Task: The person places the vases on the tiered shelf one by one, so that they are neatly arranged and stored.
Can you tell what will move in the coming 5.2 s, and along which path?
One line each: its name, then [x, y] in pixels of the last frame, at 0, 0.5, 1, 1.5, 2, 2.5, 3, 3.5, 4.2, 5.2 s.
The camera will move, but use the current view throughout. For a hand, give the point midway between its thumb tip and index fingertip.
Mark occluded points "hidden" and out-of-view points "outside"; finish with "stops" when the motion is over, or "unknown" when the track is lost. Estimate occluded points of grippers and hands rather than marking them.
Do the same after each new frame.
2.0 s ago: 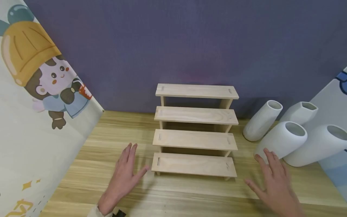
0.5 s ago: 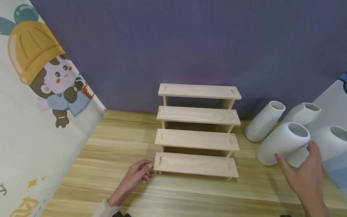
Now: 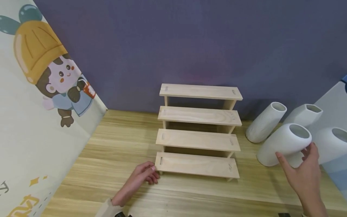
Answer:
short rounded white vase: [284, 144] [284, 144] [284, 144] [284, 143] [284, 144] [286, 144] [288, 144] [287, 142] [282, 141] [272, 130]
right hand: [298, 148] [296, 146] [294, 142] [292, 141] [290, 140] [291, 139] [294, 140] [292, 140] [284, 139] [272, 127]

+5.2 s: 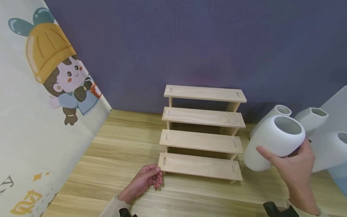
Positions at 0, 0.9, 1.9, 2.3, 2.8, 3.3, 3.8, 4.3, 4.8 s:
short rounded white vase: [274, 142] [269, 126] [253, 131] [246, 131] [234, 132] [224, 132] [214, 134] [209, 128] [201, 128]
left hand: [161, 174] [172, 164] [169, 166] [169, 166] [169, 166] [169, 166] [169, 166] [173, 160] [173, 159]
right hand: [275, 139] [269, 124] [253, 131] [245, 130] [233, 130] [223, 130] [213, 132] [207, 126] [200, 126]

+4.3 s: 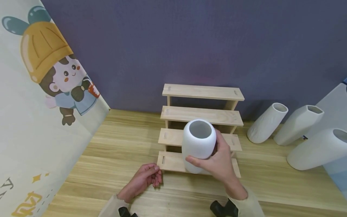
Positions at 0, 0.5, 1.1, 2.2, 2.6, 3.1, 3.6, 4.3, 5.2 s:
short rounded white vase: [198, 145] [191, 145] [183, 145] [176, 145] stops
right hand: [197, 144] [189, 142] [181, 143] [174, 143] [173, 143] [174, 143] [175, 143] [192, 147] [230, 142]

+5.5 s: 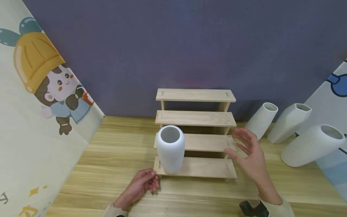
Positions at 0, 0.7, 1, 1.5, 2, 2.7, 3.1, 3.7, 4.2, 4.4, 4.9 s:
right hand: [236, 140] [254, 137] [264, 135] [283, 135] [299, 134] [303, 136] [308, 136] [332, 141] [336, 144] [335, 143] [333, 142]

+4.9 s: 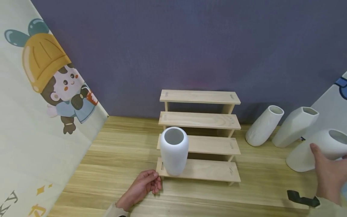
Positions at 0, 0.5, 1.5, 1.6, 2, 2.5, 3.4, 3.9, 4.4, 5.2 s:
tall rounded white vase: [319, 149] [319, 149] [319, 150] [319, 149] [319, 149] [319, 150] [317, 150] [317, 151] [313, 150] [307, 147]
right hand: [341, 147] [336, 144] [335, 145] [335, 144] [334, 144] [334, 147] [330, 144] [328, 145] [317, 142] [309, 140]

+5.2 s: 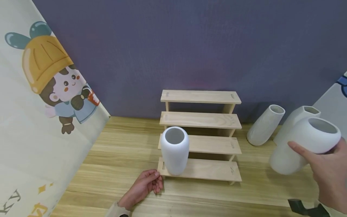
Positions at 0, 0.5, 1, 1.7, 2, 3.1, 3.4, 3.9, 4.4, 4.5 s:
tall rounded white vase: [305, 145] [300, 143] [296, 141] [290, 138] [286, 138] [271, 125] [266, 125] [256, 126] [245, 125] [245, 125]
left hand: [161, 178] [161, 178] [161, 178] [161, 177] [161, 178] [166, 173] stops
right hand: [310, 139] [303, 135] [300, 133] [292, 130] [289, 130] [272, 118] [267, 118] [256, 119] [245, 118] [244, 118]

